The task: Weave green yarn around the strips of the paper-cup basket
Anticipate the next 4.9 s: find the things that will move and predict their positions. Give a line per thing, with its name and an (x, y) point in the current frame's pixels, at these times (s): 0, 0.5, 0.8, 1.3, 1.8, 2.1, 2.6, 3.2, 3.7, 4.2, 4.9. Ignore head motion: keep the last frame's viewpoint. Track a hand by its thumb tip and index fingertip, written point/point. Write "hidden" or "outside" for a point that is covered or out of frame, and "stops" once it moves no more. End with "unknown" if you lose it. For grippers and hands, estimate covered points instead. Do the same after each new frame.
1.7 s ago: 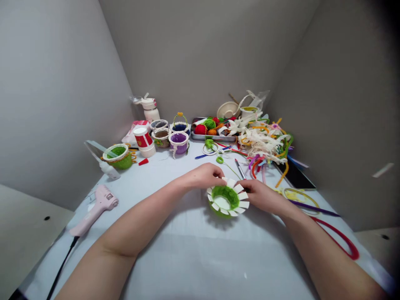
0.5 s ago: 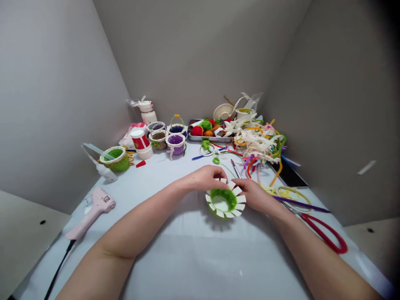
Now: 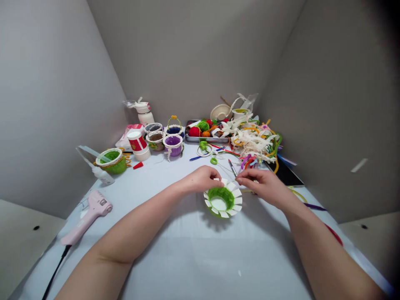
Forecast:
left hand: (224, 185)/(220, 185) (223, 186)/(221, 186) (221, 189)/(221, 190) (223, 189)/(222, 189) (222, 183)/(219, 187) (219, 184)/(217, 186) (224, 180)/(215, 184) (221, 172)/(216, 178) (223, 170)/(215, 178) (225, 189)/(227, 173) (232, 206)/(221, 175)
right hand: (237, 179)/(236, 183) (229, 196)/(233, 206) (226, 196)/(229, 206) (239, 183)/(238, 187) (233, 196)/(229, 199) (233, 192)/(230, 197) (233, 175)/(230, 179) (225, 173)/(228, 182) (228, 170)/(227, 179) (229, 191)/(220, 177) (225, 218)/(224, 173)

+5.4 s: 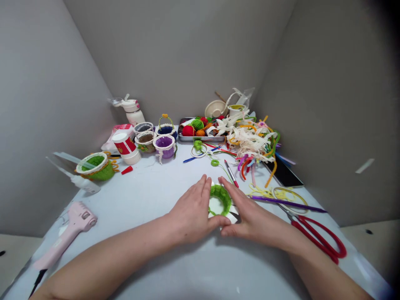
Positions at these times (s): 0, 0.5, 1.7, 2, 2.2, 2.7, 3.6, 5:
green yarn strand: (223, 169) (223, 169) (225, 174) (225, 175) (225, 175) (226, 178) (224, 178) (229, 184)
left hand: (229, 221)/(212, 180) (229, 220)/(211, 182) (215, 187)/(219, 184) (221, 187)/(223, 184) (223, 189)/(221, 186) (222, 189)/(221, 185) (225, 194)/(222, 193) (224, 192)/(220, 192)
right hand: (222, 232)/(221, 178) (221, 230)/(220, 178) (228, 192)/(223, 195) (227, 193)/(222, 197) (229, 190)/(225, 193) (234, 190)/(232, 194) (228, 198)/(225, 202) (240, 194)/(237, 198)

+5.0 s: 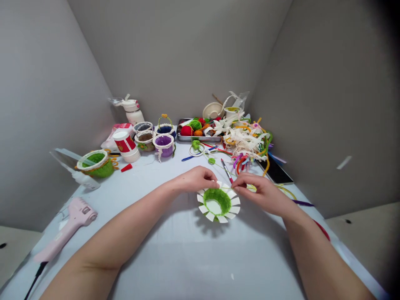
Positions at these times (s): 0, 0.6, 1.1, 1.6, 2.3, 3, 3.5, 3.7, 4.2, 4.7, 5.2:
paper-cup basket with green weaving: (218, 203) (218, 206) (218, 207) (218, 207) (216, 205) (216, 204) (216, 203) (217, 205) (215, 210) (213, 205) (212, 196)
green yarn strand: (225, 179) (222, 178) (224, 178) (225, 179) (222, 178) (225, 179) (227, 188) (225, 183) (222, 178) (225, 185) (226, 187)
left hand: (221, 187)/(217, 188) (221, 190)/(221, 189) (215, 191)/(217, 190) (224, 191)/(218, 192) (213, 190)/(212, 190) (214, 189)/(212, 188) (214, 188)/(211, 188) (211, 190)/(209, 190) (219, 194)/(215, 193) (214, 189)/(210, 190) (210, 182)/(206, 183)
right hand: (235, 189)/(233, 192) (230, 198)/(228, 202) (232, 189)/(228, 192) (234, 187)/(233, 190) (228, 198)/(226, 203) (235, 186)/(233, 188) (237, 193)/(234, 195) (233, 200)/(232, 205) (225, 199)/(225, 205) (236, 193)/(234, 196) (235, 192)/(234, 197)

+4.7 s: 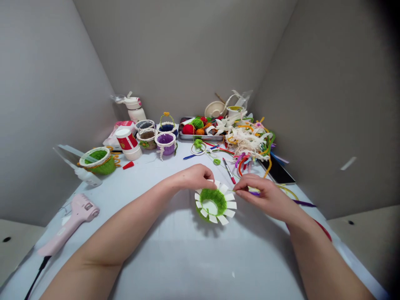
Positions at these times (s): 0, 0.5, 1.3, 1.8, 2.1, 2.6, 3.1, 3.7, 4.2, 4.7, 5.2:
paper-cup basket with green weaving: (215, 203) (214, 194) (213, 198) (216, 202) (219, 202) (218, 204) (216, 203) (216, 197) (216, 200) (216, 201) (217, 205)
green yarn strand: (227, 183) (228, 186) (220, 175) stops
left hand: (216, 188)/(212, 188) (212, 181)/(208, 181) (219, 178)/(208, 184) (218, 173)/(213, 171) (228, 220)/(218, 181) (224, 225)/(210, 183) (221, 222)/(211, 186) (214, 211)/(208, 176) (202, 189)/(202, 177) (203, 190)/(205, 180) (205, 192)/(207, 182)
right hand: (238, 192)/(236, 195) (238, 191)/(236, 195) (226, 194)/(224, 199) (224, 194)/(226, 200) (224, 196)/(228, 201) (225, 196)/(225, 201) (241, 180)/(234, 179) (243, 176)/(236, 174) unknown

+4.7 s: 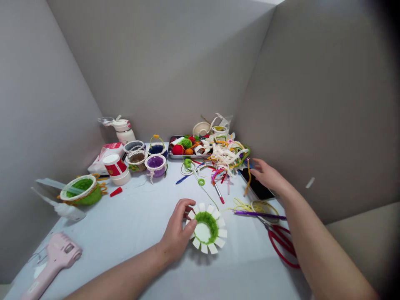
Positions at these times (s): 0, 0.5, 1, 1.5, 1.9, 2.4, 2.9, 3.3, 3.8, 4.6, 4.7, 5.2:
paper-cup basket with green weaving: (207, 228) (209, 232) (208, 233) (209, 233) (210, 234) (209, 233) (209, 234) (209, 233) (209, 233) (207, 232) (201, 220) (193, 204)
green yarn strand: (211, 197) (211, 197) (211, 197) (211, 197) (211, 197) (211, 197) (211, 197) (211, 197) (211, 197) (207, 194) (205, 191) (201, 184)
left hand: (195, 219)/(196, 206) (196, 220)/(197, 208) (196, 221)/(198, 208) (196, 221)/(198, 209) (197, 221)/(199, 210) (198, 221)/(199, 211) (199, 220)/(200, 213) (198, 220)/(200, 212) (199, 220)/(201, 213) (196, 213)/(188, 223) (188, 205)/(184, 214) (181, 200)/(176, 207)
right hand: (248, 171)/(250, 163) (246, 183)/(255, 178) (244, 182)/(257, 179) (263, 191)/(262, 180) (265, 195)/(257, 185) (251, 168)/(252, 173) (234, 166)/(235, 164) (237, 164)/(240, 162) (244, 175)/(246, 180) (212, 202)/(207, 204) (209, 194)/(204, 196) (203, 188)/(197, 188)

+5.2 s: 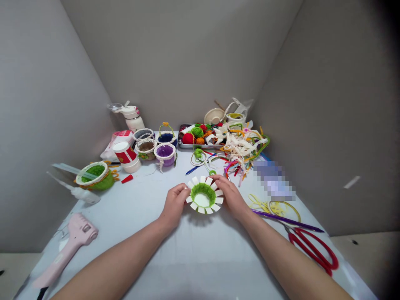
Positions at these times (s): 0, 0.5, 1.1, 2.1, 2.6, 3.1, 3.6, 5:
paper-cup basket with green weaving: (204, 196) (204, 197) (201, 209) (203, 207) stops
left hand: (191, 191)/(186, 198) (203, 182)/(203, 178) (199, 191)/(202, 190) (208, 189)/(206, 189) (207, 190)/(204, 192) (202, 188)/(200, 189) (207, 190)/(208, 188) (203, 190)/(202, 191)
right hand: (215, 181)/(208, 180) (217, 179)/(204, 178) (211, 186)/(206, 196) (212, 189)/(213, 193) (215, 187)/(218, 192) (217, 192)/(216, 197) (212, 196)/(211, 199) (217, 200)/(215, 204)

